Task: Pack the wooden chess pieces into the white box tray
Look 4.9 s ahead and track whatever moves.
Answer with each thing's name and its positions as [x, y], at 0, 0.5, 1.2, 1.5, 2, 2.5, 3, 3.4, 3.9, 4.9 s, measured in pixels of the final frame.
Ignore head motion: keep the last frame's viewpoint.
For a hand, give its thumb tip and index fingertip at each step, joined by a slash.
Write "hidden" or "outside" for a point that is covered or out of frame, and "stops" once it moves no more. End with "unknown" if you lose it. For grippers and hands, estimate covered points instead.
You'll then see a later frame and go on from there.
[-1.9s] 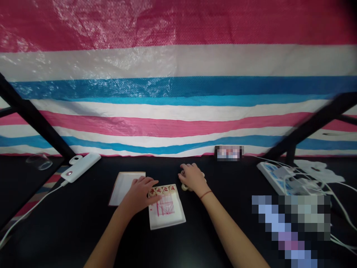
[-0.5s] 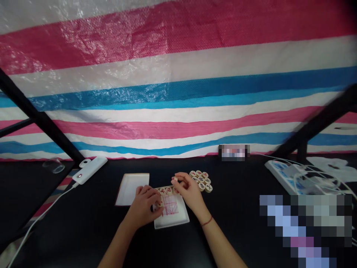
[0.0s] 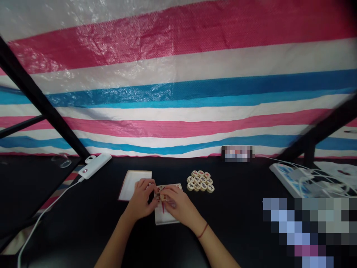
round wooden chess piece: [162, 197] [156, 200] [156, 197] stops
round wooden chess piece: hidden hidden hidden hidden [181, 172] [162, 190] [164, 201] hidden hidden hidden
round wooden chess piece: [195, 173] [195, 173] [194, 172] [194, 171] [184, 170] [167, 186] [175, 184] [171, 192] [165, 197] [164, 196]
left hand: [155, 197]/[157, 194] [154, 190]/[160, 187] [155, 190]/[160, 188] [157, 190]/[160, 189] [157, 187]/[158, 180] [161, 191]/[164, 186] [164, 200]/[165, 201] [165, 200]/[166, 201] [161, 200]/[166, 188] [163, 199]/[169, 189]
right hand: [166, 201]/[159, 198] [163, 203]/[160, 203] [185, 175]/[184, 171] [192, 173]/[191, 170] [180, 171]/[179, 166] [166, 187]/[166, 183] [173, 185]/[172, 182] [173, 197]/[168, 191] [169, 202]/[166, 199] [196, 172]/[198, 170]

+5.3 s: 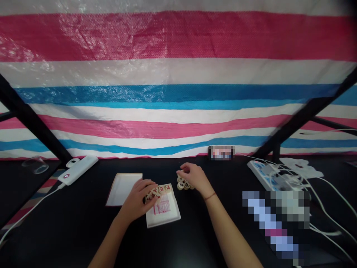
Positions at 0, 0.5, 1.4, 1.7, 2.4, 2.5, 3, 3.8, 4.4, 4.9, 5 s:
round wooden chess piece: [179, 173] [162, 191] [163, 197] hidden hidden hidden hidden hidden hidden hidden hidden
round wooden chess piece: [182, 171] [167, 186] [172, 188] [166, 197] [163, 197] [163, 196] hidden hidden hidden hidden hidden
round wooden chess piece: hidden hidden hidden hidden hidden hidden hidden [171, 186] [161, 190] [171, 200] [172, 201]
round wooden chess piece: [196, 174] [196, 174] [196, 174] [196, 174] [196, 174] [196, 174] [195, 172] [175, 184] [182, 179] stops
left hand: [155, 196]/[159, 187] [163, 193]/[167, 184] [163, 201]/[165, 192] [160, 203]/[164, 187] [161, 201]/[165, 187] [161, 202]/[166, 187] [164, 200]/[172, 190] [173, 189]/[174, 180] [168, 189]/[168, 188] [174, 201]/[172, 203] [173, 202]/[172, 201]
right hand: [178, 173]/[179, 171] [166, 186]/[167, 183] [171, 192]/[168, 187] [167, 202]/[163, 199] [166, 200]/[164, 198] [172, 190]/[171, 187] [192, 172]/[192, 170] [171, 184]/[172, 182] [184, 177]/[183, 178] [181, 179]/[181, 179] [180, 180]/[181, 180]

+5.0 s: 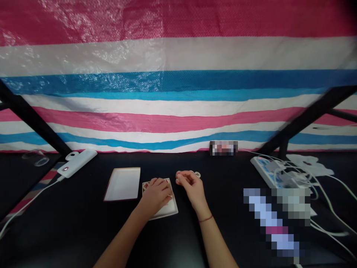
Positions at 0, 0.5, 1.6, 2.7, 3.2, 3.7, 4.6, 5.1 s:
round wooden chess piece: [180, 175] [176, 179] [169, 189] stops
round wooden chess piece: hidden hidden hidden hidden hidden [156, 180] [147, 207] hidden
round wooden chess piece: [179, 174] [179, 174] [179, 174] hidden [178, 174] [160, 178] [163, 180] [155, 191]
left hand: [171, 196]/[170, 196] [168, 194]/[168, 192] [167, 195]/[168, 179] [166, 193]/[170, 181] [167, 195]/[170, 180] [157, 183]/[159, 171] [147, 206]/[150, 205] [145, 204]/[150, 202]
right hand: [178, 175]/[179, 175] [174, 179]/[174, 178] [172, 193]/[166, 188] [178, 177]/[175, 174] [176, 174]/[177, 173] [160, 177]/[160, 172] [161, 182]/[161, 178] [156, 195]/[154, 189]

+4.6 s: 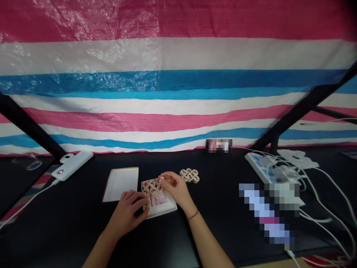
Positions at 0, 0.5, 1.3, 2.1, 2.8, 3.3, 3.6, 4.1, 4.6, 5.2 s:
round wooden chess piece: [162, 179] [155, 190] [147, 198] [147, 199] hidden hidden hidden hidden hidden hidden
round wooden chess piece: hidden hidden hidden hidden [148, 194] [146, 196] [141, 196] [154, 200] hidden hidden
round wooden chess piece: [183, 172] [183, 172] [183, 172] [181, 171] [150, 190] [151, 191] [165, 179] [162, 181] [156, 199] [155, 198]
left hand: [146, 205]/[149, 204] [145, 203]/[149, 201] [142, 198]/[146, 196] [144, 201]/[147, 202] [146, 201]/[147, 188] [147, 199]/[146, 191] [143, 198]/[144, 195] [154, 201]/[155, 202] [150, 202]/[154, 180] [149, 203]/[154, 181]
right hand: [160, 181]/[160, 177] [156, 194]/[153, 188] [151, 203]/[148, 205] [180, 173]/[179, 169] [149, 189]/[150, 180] [149, 191]/[149, 187] [164, 176]/[164, 175] [160, 182]/[160, 180] [160, 203]/[157, 205] [158, 202]/[155, 200]

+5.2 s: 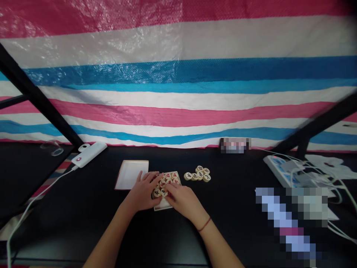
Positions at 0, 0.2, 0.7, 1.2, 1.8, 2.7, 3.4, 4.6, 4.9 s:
round wooden chess piece: hidden hidden hidden [180, 168] [163, 182] [170, 194] hidden hidden hidden
round wooden chess piece: [200, 169] [200, 169] [197, 167] [184, 169] [185, 169] [181, 180] [171, 191] [170, 187] [170, 187]
round wooden chess piece: [206, 171] [206, 171] [206, 171] [206, 171] [206, 171] [206, 171] [206, 171] [204, 168] [194, 166]
left hand: [158, 196]/[164, 176] [161, 197]/[165, 175] [166, 196]/[169, 175] [172, 184]/[173, 167] [165, 182]/[167, 178] [172, 196]/[172, 192] [169, 198]/[171, 174] [171, 193]/[174, 174] [176, 187]/[177, 168]
right hand: [167, 196]/[165, 194] [172, 190]/[169, 187] [194, 169]/[195, 167] [180, 169]/[180, 165] [183, 169]/[183, 166] [181, 184]/[178, 178] [175, 194]/[173, 191] [202, 168]/[203, 166] [191, 164]/[190, 162]

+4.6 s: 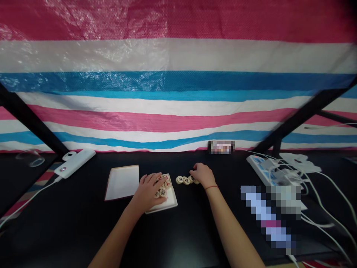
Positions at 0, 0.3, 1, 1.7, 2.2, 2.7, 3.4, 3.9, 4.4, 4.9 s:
round wooden chess piece: hidden [182, 170] [160, 184] [170, 195] hidden hidden hidden hidden hidden hidden
round wooden chess piece: [195, 170] [185, 170] [180, 176] [179, 178] [173, 183] [173, 189] [170, 191] stops
round wooden chess piece: hidden hidden hidden hidden hidden hidden hidden hidden [176, 178] [149, 188]
left hand: [163, 198]/[167, 179] [168, 192]/[169, 173] [163, 184]/[164, 181] [172, 197]/[172, 196] [170, 194]/[169, 178] [172, 200]/[168, 179] [171, 200]/[168, 178] [169, 196]/[169, 178] [168, 189]/[169, 175] [151, 189]/[153, 182]
right hand: [193, 171]/[193, 169] [182, 169]/[182, 166] [177, 174]/[177, 174] [178, 174]/[176, 176] [173, 187]/[168, 182] [176, 194]/[171, 190] [172, 196]/[170, 194] [184, 185]/[179, 176] [176, 181]/[174, 175] [172, 180]/[172, 174]

